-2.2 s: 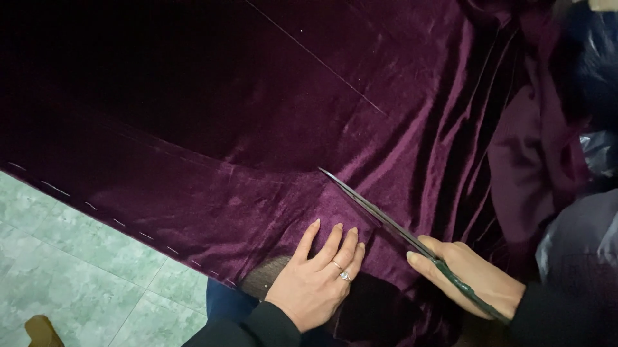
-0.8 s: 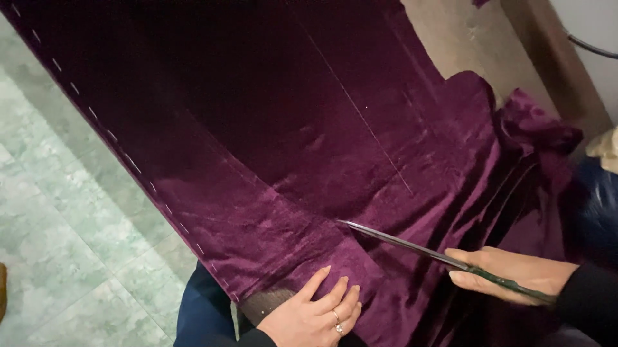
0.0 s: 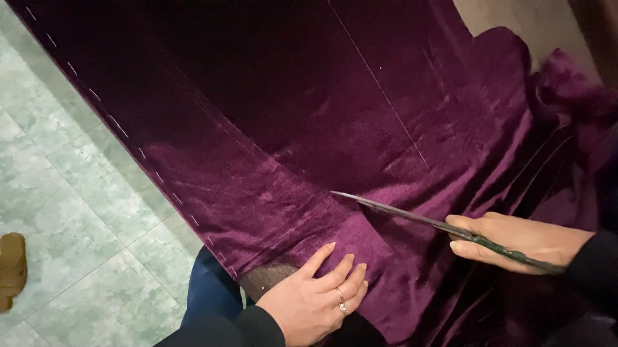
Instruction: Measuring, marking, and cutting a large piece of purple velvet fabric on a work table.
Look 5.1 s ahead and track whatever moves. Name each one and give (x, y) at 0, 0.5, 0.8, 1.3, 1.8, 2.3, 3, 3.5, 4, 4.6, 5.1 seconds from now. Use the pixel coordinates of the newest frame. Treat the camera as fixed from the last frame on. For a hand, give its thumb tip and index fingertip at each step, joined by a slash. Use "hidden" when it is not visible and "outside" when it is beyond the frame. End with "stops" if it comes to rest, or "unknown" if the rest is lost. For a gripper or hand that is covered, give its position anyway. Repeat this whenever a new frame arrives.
large green-handled scissors: (446, 227) (442, 228) (440, 231) (427, 234) (425, 235) (412, 235) (397, 236) (392, 240) (388, 240) (376, 238) (362, 233)
right hand: (451, 248)/(470, 253) (445, 249)/(469, 253) (443, 252)/(462, 257) (429, 253)/(445, 256) (425, 258)/(446, 261) (412, 256)/(429, 263) (395, 257)/(411, 264) (388, 261)/(406, 268) (383, 259)/(402, 270) (369, 255)/(386, 265) (356, 250)/(374, 259)

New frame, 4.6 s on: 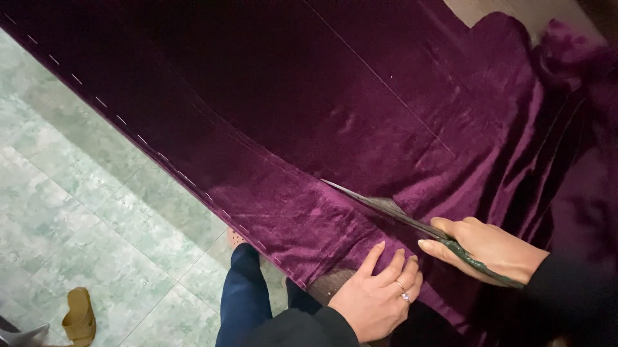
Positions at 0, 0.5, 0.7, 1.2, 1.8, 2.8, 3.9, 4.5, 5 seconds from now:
large green-handled scissors: (424, 228) (411, 227) (411, 227) (405, 224) (401, 224) (383, 218) (374, 216) (362, 212) (358, 214)
left hand: (410, 303)/(421, 274) (409, 305)/(420, 277) (409, 306)/(420, 277) (409, 304)/(420, 275) (410, 303)/(421, 276) (413, 304)/(422, 271) (235, 195)/(240, 165) (220, 186)/(226, 160) (216, 189)/(223, 160)
right hand: (422, 245)/(439, 251) (409, 243)/(427, 248) (407, 244)/(429, 251) (405, 246)/(420, 248) (398, 241)/(412, 249) (379, 233)/(397, 243) (368, 234)/(390, 240) (358, 230)/(380, 234) (353, 231)/(370, 240)

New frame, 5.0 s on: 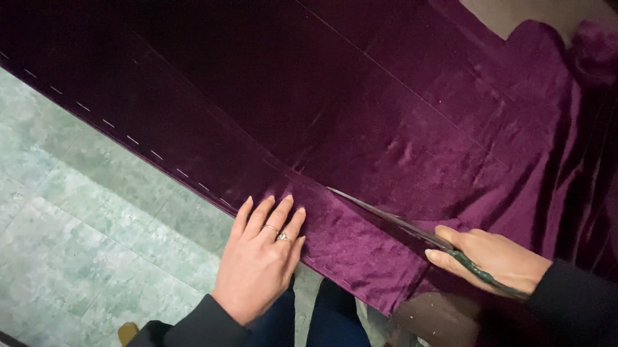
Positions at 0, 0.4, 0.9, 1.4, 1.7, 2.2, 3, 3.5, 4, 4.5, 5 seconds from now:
large green-handled scissors: (428, 237) (417, 231) (416, 234) (399, 228) (397, 229) (385, 223) (375, 222) (377, 232) (358, 220) (352, 223) (339, 211)
left hand: (304, 239)/(305, 210) (303, 237)/(304, 207) (303, 237)/(303, 206) (302, 238)/(301, 205) (303, 236)/(301, 204) (301, 237)/(300, 203) (219, 180)/(223, 151) stops
right hand: (428, 255)/(443, 261) (416, 248)/(434, 254) (413, 250)/(430, 260) (396, 243)/(408, 249) (395, 244)/(409, 251) (383, 240)/(403, 251) (372, 245)/(391, 246) (373, 249)/(392, 252) (351, 236)/(372, 246) (347, 236)/(367, 248) (331, 226)/(351, 239)

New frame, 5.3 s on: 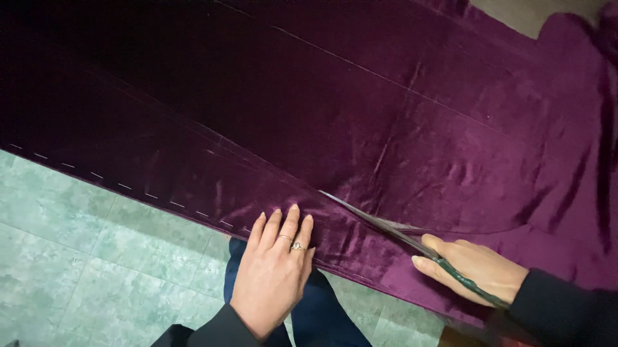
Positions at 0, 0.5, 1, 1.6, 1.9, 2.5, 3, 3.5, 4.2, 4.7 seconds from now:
large green-handled scissors: (415, 244) (405, 240) (395, 236) (392, 235) (383, 229) (368, 220) (364, 219) (352, 212) (339, 203) (323, 193)
left hand: (315, 250)/(311, 215) (314, 251)/(307, 214) (233, 209)/(233, 177) (230, 207)/(231, 178) (229, 207)/(229, 177) stops
right hand: (414, 261)/(436, 268) (403, 257)/(423, 265) (394, 257)/(415, 259) (389, 253)/(412, 260) (378, 245)/(402, 255) (365, 238)/(388, 246) (360, 234)/(383, 246) (348, 229)/(374, 239) (334, 218)/(363, 230) (319, 210)/(348, 222)

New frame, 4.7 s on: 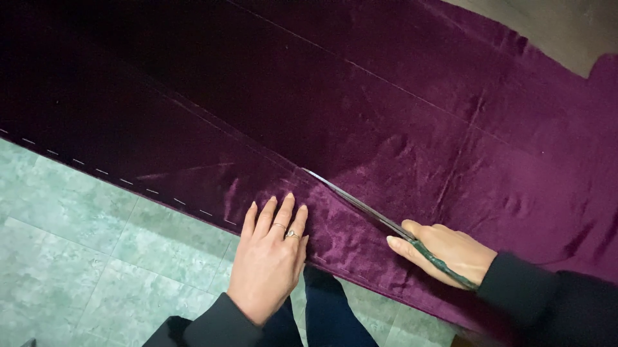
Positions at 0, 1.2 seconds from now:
large green-handled scissors: (392, 225) (378, 218)
right hand: (390, 241)/(418, 254) (373, 233)/(397, 247)

